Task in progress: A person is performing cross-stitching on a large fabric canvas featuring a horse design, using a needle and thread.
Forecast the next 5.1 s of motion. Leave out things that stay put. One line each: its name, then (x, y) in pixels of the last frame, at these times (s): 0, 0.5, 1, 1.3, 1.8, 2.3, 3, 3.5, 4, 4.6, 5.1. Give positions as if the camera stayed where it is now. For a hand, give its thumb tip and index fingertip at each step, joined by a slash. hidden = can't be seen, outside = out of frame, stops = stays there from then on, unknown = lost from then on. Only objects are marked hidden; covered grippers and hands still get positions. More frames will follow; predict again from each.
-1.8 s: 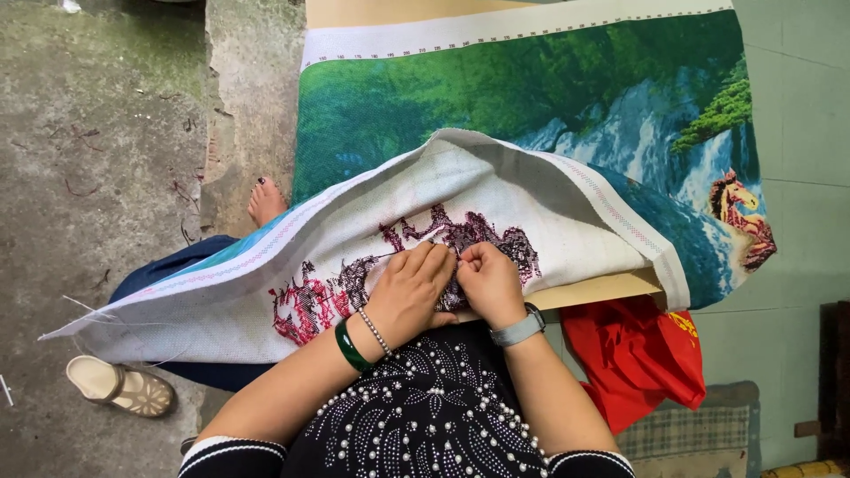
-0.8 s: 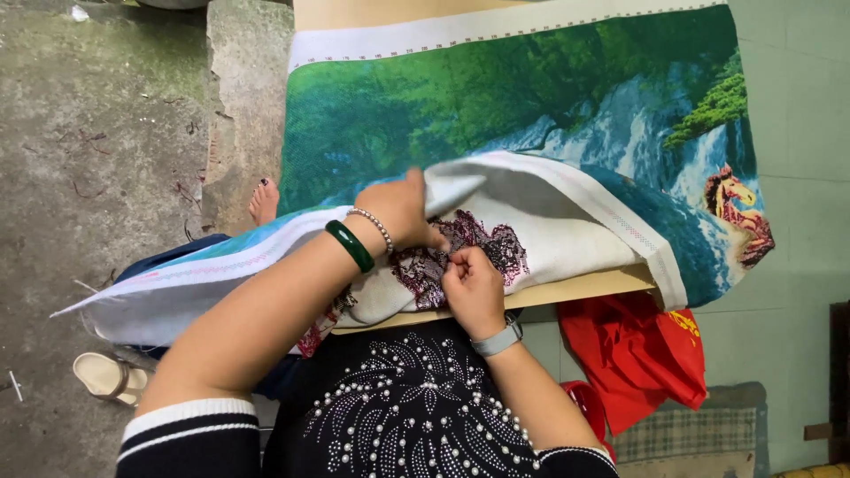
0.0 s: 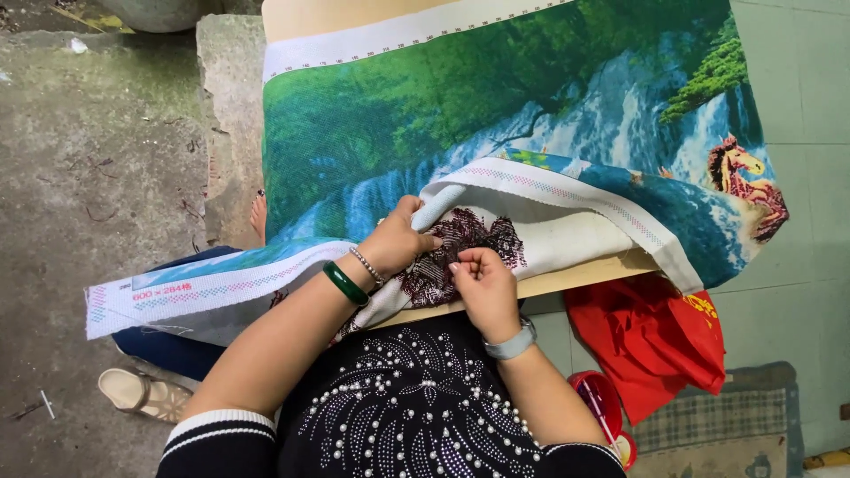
right hand: (454, 267)/(461, 258) (452, 266)/(452, 262) (453, 267)/(452, 263) (473, 263)/(465, 257) (444, 270)/(451, 261) (451, 263)/(454, 261) stops

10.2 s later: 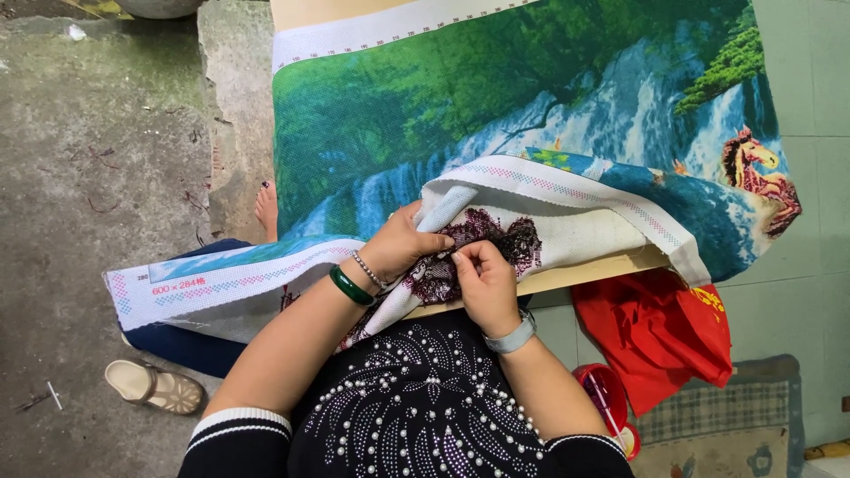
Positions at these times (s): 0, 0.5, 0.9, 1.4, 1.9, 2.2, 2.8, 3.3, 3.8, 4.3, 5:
printed cross-stitch canvas: (498, 174) (496, 173) (494, 171) (489, 171) (492, 171) (493, 166) (489, 163) (489, 159) (491, 164) (482, 173) (491, 168)
sewing needle: (452, 250) (450, 256) (450, 241) (443, 231) (444, 225) (465, 170) (513, 205) (525, 187) stops
red plastic container: (602, 394) (602, 394) (602, 394) (602, 394) (602, 394) (602, 394) (602, 394) (602, 394) (602, 394) (584, 387) (533, 304)
left hand: (454, 248)/(448, 212) (453, 246)/(448, 215) (451, 244)/(447, 207) (456, 245)/(447, 198) (454, 246)/(440, 193) (448, 251)/(434, 189) (415, 194)/(423, 119) (465, 199)/(436, 191) (454, 202)/(453, 202) (447, 202)/(449, 204) (443, 189)/(448, 194)
right hand: (457, 256)/(456, 258) (453, 261)/(471, 248) (453, 247)/(455, 223) (460, 225)/(450, 223) (452, 221)/(447, 220) (485, 156)/(484, 155) (544, 185)/(543, 184) (546, 195)/(541, 164) (776, 373)/(772, 385) (543, 356)/(552, 362) (523, 309)/(521, 308)

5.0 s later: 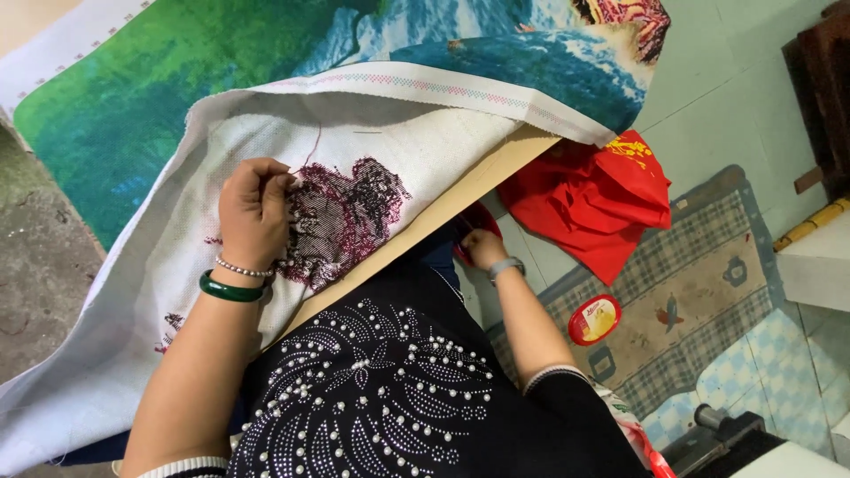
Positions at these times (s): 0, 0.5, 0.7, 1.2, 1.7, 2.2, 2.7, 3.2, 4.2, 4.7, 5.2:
printed cross-stitch canvas: (319, 130) (319, 130) (319, 130) (319, 130) (319, 130) (319, 130) (333, 131) (344, 128) (331, 139) (335, 137) (327, 133)
purple thread snips: hidden hidden (514, 244) (523, 242) (542, 212) (543, 209) (446, 190) (464, 172) (360, 194) (358, 190) (319, 191)
left hand: (280, 171)/(288, 174) (265, 165)/(268, 161) (267, 155)/(266, 147) (289, 142)/(289, 137) (245, 110)/(244, 108) (170, 77)/(165, 74) (300, 276)/(284, 232) (307, 280)/(289, 228) (321, 259)/(317, 231) (325, 267)/(324, 236) (277, 194)/(286, 189)
right hand: (469, 241)/(468, 241) (471, 237)/(482, 242) (513, 244)/(511, 239) (528, 260)/(526, 241) (549, 228)/(539, 213) (543, 221)/(543, 222) (452, 192)/(433, 180) (463, 177)/(444, 151) (346, 203)/(344, 180) (349, 198)/(350, 177) (321, 202)/(339, 206)

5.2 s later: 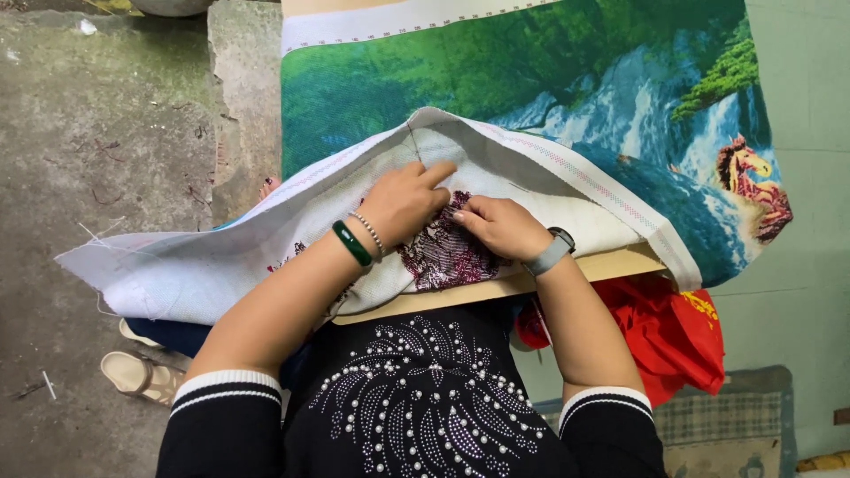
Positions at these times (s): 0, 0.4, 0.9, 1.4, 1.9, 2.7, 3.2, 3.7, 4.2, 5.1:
printed cross-stitch canvas: (481, 170) (480, 166) (480, 165) (482, 162) (470, 159) (475, 153) (474, 168) (456, 172) stops
purple thread snips: (461, 207) (460, 205) (460, 204) (495, 209) (494, 219) (486, 233) hidden hidden hidden hidden
bundle of dark red thread: hidden hidden hidden hidden hidden hidden hidden hidden (559, 290) (644, 311)
left hand: (436, 194)/(443, 194) (437, 185)/(451, 187) (440, 185)/(453, 188) (351, 109)/(351, 101) (174, 188)/(192, 174) (304, 141)/(300, 101) (469, 285)/(476, 223) (466, 291)/(470, 232) stops
right hand: (461, 215)/(466, 226) (460, 216)/(463, 224) (461, 216)/(463, 222) (474, 218)/(476, 206) (475, 224)/(479, 198) (464, 234)/(464, 202) (684, 309)/(677, 303) (538, 310)/(542, 310) (539, 313)/(539, 310) (666, 349)/(663, 342)

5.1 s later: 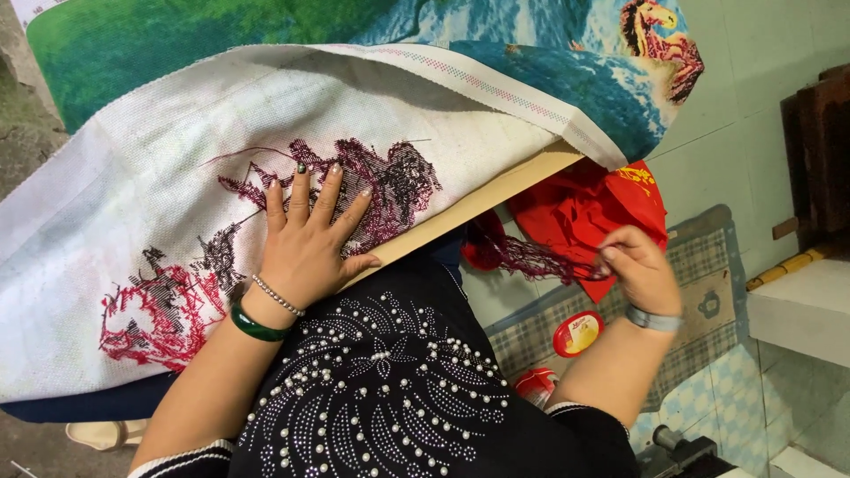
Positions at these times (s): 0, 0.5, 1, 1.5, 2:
bundle of dark red thread: (545, 259) (520, 221) (498, 234) stops
strand of dark red thread: hidden hidden (496, 257) (528, 250) (624, 245)
right hand: (606, 250)/(602, 243) (532, 244)/(534, 236) (494, 263)/(495, 263) (549, 256)/(547, 253) (684, 256)/(676, 257)

